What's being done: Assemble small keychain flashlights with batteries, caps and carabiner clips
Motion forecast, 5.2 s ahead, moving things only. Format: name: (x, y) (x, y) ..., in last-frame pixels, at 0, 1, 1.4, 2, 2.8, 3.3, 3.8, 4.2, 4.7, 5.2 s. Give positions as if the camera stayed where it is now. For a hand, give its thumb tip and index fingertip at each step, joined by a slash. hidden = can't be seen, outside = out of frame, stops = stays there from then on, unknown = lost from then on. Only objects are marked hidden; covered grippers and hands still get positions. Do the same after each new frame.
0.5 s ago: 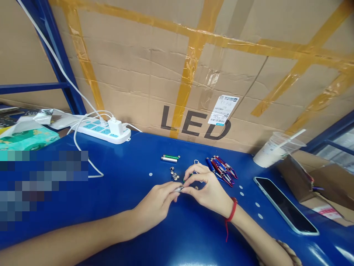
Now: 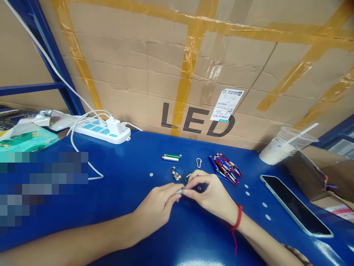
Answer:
left hand: (179, 192)/(187, 196) (182, 192)/(190, 187) (181, 195)/(192, 192) (180, 194)/(190, 198) (179, 192)/(187, 202) (179, 189)/(185, 195) (179, 192)/(184, 201) (178, 189)/(187, 195) (178, 189)/(187, 185) (180, 188)/(185, 192)
right hand: (181, 189)/(185, 193) (184, 186)/(188, 190) (180, 195)/(187, 199) (182, 193)/(191, 201) (183, 186)/(190, 200) (182, 190)/(185, 193) (183, 190)/(186, 195) (180, 186)/(184, 193) (179, 190)/(184, 197) (186, 188)/(184, 186)

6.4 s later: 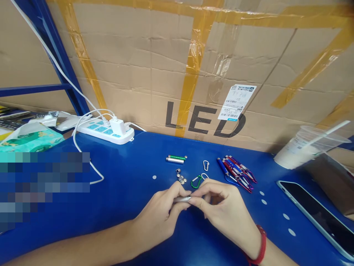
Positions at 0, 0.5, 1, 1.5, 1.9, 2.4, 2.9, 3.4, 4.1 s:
small flashlight end cap: (190, 197) (191, 191) (191, 192) (191, 195) (193, 197) (189, 206) (190, 203) (189, 195) hidden
left hand: (185, 200)/(182, 205) (190, 196)/(192, 194) (188, 195)/(193, 192) (188, 194)/(188, 207) (188, 200)/(188, 211) (185, 206)/(187, 213) (188, 204)/(191, 212) (189, 198)/(193, 197) (187, 195)/(191, 189)
right hand: (186, 195)/(190, 201) (192, 189)/(192, 194) (191, 191)/(196, 195) (190, 193)/(194, 196) (190, 194)/(199, 201) (186, 206)/(196, 220) (183, 204)/(196, 222) (188, 195)/(194, 212) (188, 192)/(193, 211)

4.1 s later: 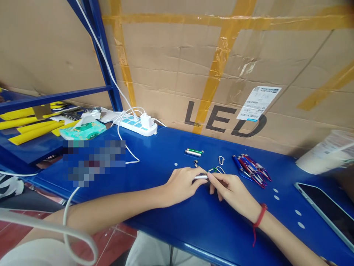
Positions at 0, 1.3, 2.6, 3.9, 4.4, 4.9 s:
silver flashlight body: (201, 177) (195, 161) (194, 170) (203, 174) (201, 175) (198, 171)
silver carabiner clip: (220, 170) (220, 162) (205, 179) (213, 169) stops
left hand: (205, 179)/(208, 176) (198, 156)/(198, 167) (204, 170)/(197, 175) (205, 176)/(207, 174) (203, 176)/(203, 176) (202, 171)/(200, 171)
right hand: (207, 175)/(209, 191) (225, 165)/(221, 166) (207, 184)/(200, 177) (217, 173)/(211, 175) (213, 175)/(212, 185) (211, 175)/(207, 178)

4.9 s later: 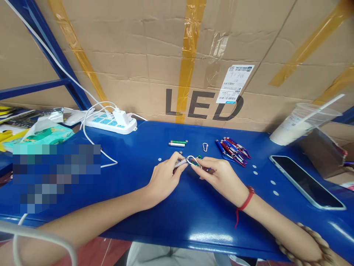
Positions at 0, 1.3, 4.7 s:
silver flashlight body: (181, 163) (215, 145) (215, 146)
silver carabiner clip: (194, 161) (224, 157) (218, 154)
left hand: (184, 163)/(184, 163) (183, 167)/(188, 163) (178, 158)/(183, 152)
right hand: (193, 166)/(190, 169) (224, 153)/(221, 152) (218, 150)/(213, 142)

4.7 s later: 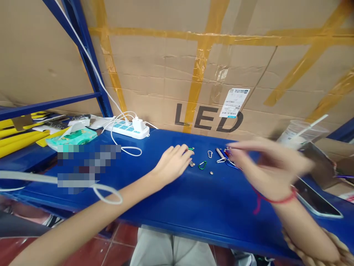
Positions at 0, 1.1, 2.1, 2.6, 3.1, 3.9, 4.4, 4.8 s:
silver flashlight body: hidden (187, 151) (193, 157) (193, 173) (192, 171) (188, 170) (187, 169) (188, 166)
silver button battery: hidden hidden hidden hidden hidden (195, 169) (195, 162) (191, 162)
left hand: (190, 159)/(193, 154) (184, 151)/(184, 151) (191, 161)/(193, 159) (196, 173)/(192, 171) (195, 173)/(191, 172) (192, 169)/(185, 172) (191, 170)/(185, 173) (189, 167)/(185, 172)
right hand: (223, 148)/(219, 144) (196, 163)/(194, 164) (195, 167)/(194, 167) (194, 166)/(194, 167) (195, 167)/(195, 169) (194, 168)/(195, 170) (195, 164)/(197, 166) (196, 165)/(192, 166)

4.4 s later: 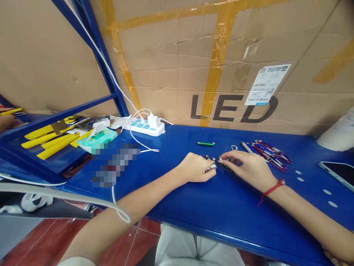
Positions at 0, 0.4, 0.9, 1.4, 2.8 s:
silver flashlight body: (211, 168) (212, 165) (212, 165) (212, 165) (204, 157)
left hand: (216, 168)/(208, 171) (214, 165)/(208, 170) (214, 166)/(209, 171) (215, 166)/(210, 169) (213, 150)/(206, 161)

